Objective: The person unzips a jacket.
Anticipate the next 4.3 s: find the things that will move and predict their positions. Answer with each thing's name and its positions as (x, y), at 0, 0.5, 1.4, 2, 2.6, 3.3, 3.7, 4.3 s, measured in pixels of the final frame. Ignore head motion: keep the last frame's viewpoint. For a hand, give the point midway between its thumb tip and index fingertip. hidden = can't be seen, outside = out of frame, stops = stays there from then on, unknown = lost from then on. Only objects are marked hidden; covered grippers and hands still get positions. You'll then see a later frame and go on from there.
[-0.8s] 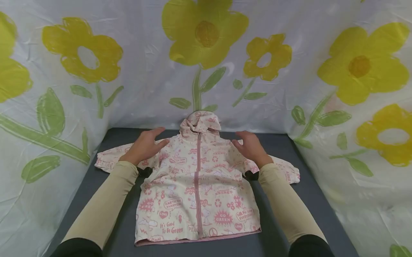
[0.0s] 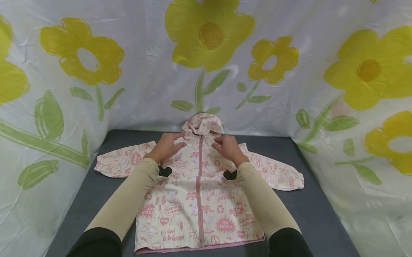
left hand: (183, 139) (189, 140) (194, 136) (194, 138) (195, 139) (194, 137) (195, 136) (192, 131)
right hand: (209, 143) (203, 143) (200, 145) (199, 146) (197, 143) (198, 141) (199, 142) (197, 148)

